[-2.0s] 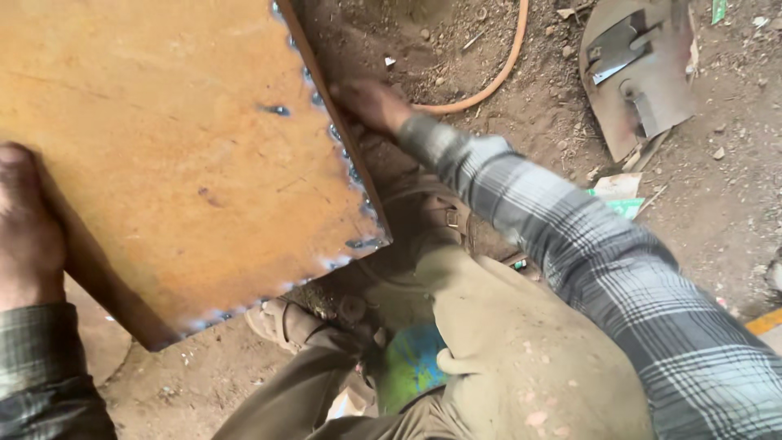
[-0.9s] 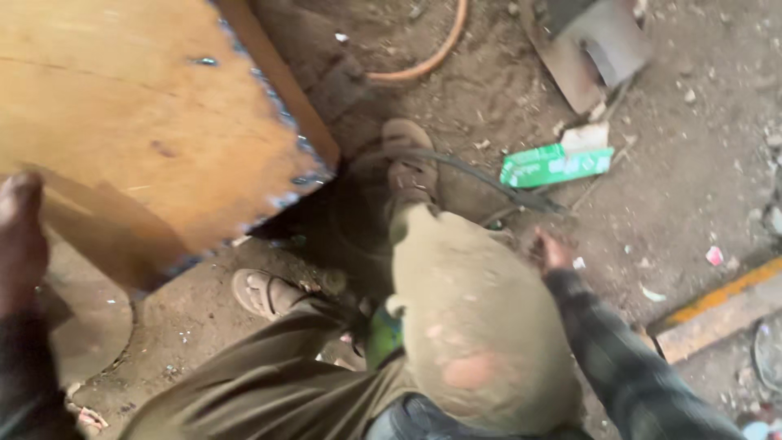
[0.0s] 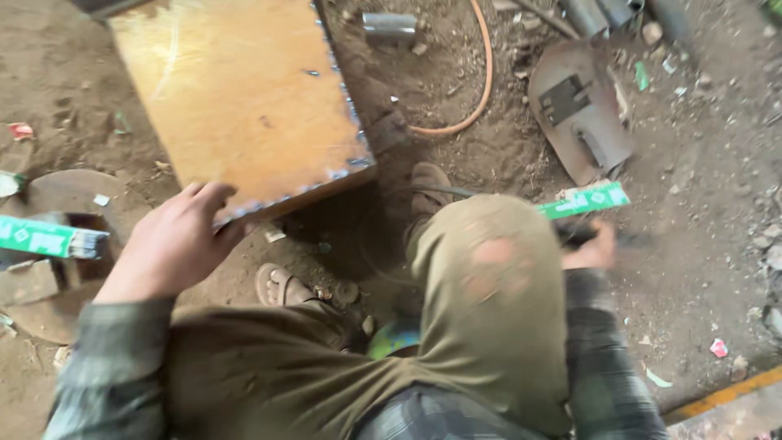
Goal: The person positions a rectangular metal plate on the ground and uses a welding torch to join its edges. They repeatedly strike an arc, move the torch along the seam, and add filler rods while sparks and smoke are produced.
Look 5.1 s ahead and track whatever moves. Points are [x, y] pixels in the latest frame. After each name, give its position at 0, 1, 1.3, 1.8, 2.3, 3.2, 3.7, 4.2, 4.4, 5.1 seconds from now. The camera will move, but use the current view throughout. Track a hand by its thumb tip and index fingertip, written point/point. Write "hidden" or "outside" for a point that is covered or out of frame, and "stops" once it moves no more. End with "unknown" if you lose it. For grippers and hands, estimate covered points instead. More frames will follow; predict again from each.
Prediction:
welding electrode holder with rod and cable: [584, 232] [327, 42] [290, 76] [288, 72] [289, 60] [288, 68] stops
left hand: [246, 227]/[230, 195] [319, 81]/[322, 86] [298, 114]/[299, 109] [296, 110]/[295, 110] [295, 105]/[295, 110] [294, 109]/[302, 123] [299, 116]/[305, 125] [291, 109]/[301, 126] [291, 109]/[302, 126] [287, 111]/[296, 123]
right hand: [597, 212]/[591, 216] [343, 82]/[321, 15] [313, 99]/[269, 41] [307, 93]/[266, 39] [310, 85]/[279, 29] [312, 93]/[274, 35] [318, 86]/[282, 39] [308, 93]/[269, 35] stops

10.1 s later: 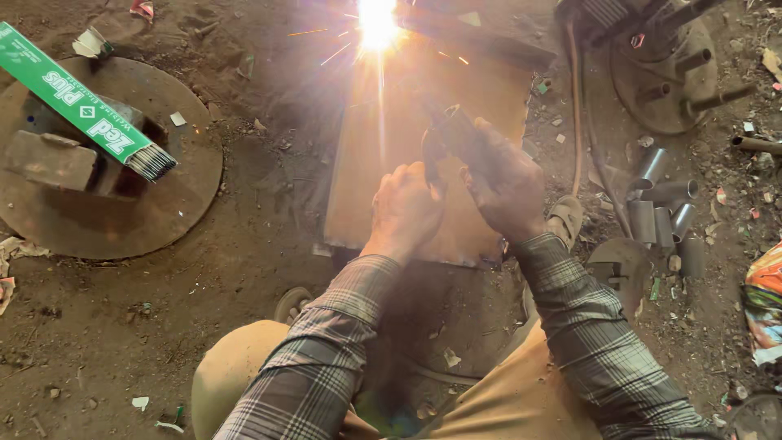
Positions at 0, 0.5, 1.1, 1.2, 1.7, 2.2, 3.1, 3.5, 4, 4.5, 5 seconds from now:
welding electrode holder with rod and cable: [459, 137] [579, 173] [502, 167] [494, 160] [492, 161] [491, 161] [491, 157] stops
left hand: [432, 185]/[422, 181] [508, 284]/[509, 241] [454, 320]/[445, 317] [473, 344]/[469, 328] [486, 340]/[479, 335] [485, 339]/[477, 336] [473, 349]/[466, 348] [472, 343]/[467, 339] stops
right hand: [468, 170]/[481, 119] [583, 200]/[568, 171] [528, 192]/[528, 151] [519, 183]/[517, 141] [513, 184]/[512, 142] [510, 183]/[510, 144] [506, 182]/[512, 141] [510, 179]/[515, 138] [512, 174]/[515, 134] [503, 177]/[514, 134] [510, 176]/[514, 135]

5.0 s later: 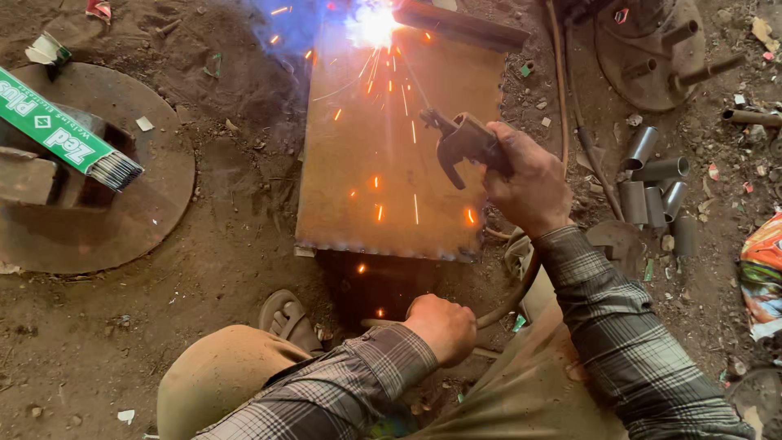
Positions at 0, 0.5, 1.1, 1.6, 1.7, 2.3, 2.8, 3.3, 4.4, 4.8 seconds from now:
welding electrode holder with rod and cable: [472, 141] [472, 140] [472, 139] [473, 139] [473, 140] [473, 138] [473, 139] [474, 138] [512, 140] [503, 148]
right hand: [490, 164]/[491, 121] [487, 160]/[494, 122] [490, 161]/[493, 121] [483, 164]/[493, 123] [490, 162]/[494, 122] [494, 158]/[494, 118] [488, 160]/[493, 119] [485, 160]/[494, 118] [517, 165]/[530, 126] [516, 172]/[523, 136]

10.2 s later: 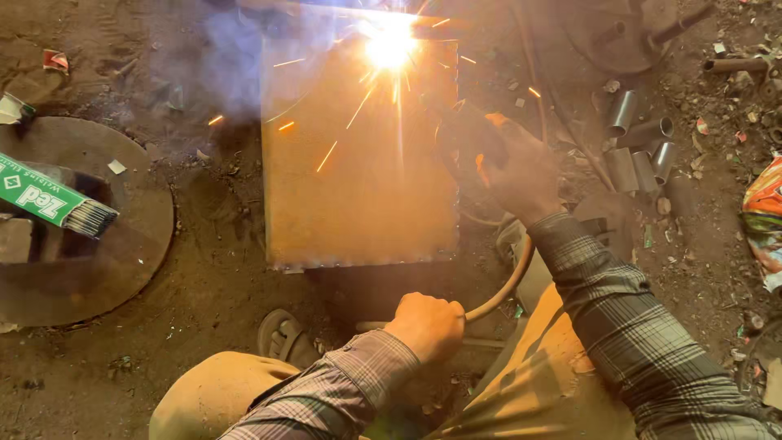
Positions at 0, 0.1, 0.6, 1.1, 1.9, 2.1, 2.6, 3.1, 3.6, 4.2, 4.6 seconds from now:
welding electrode holder with rod and cable: [470, 132] [470, 132] [471, 132] [472, 132] [526, 110] [550, 120] [486, 142] [485, 139] stops
left hand: [451, 325]/[446, 325] [450, 327]/[446, 327] [452, 322]/[447, 322] [449, 331]/[444, 324] [453, 315]/[448, 307] [470, 339]/[468, 331] [475, 338]/[471, 331] [469, 346]/[472, 333] [465, 341]/[468, 331] stops
right hand: [481, 154]/[486, 116] [482, 155]/[486, 115] [479, 152]/[485, 114] [479, 153]/[488, 113] [531, 141]/[539, 105] [553, 148]/[566, 107] [503, 156]/[506, 121] [502, 162]/[507, 125] [500, 159]/[506, 120] [500, 159]/[508, 119] [497, 153]/[506, 119]

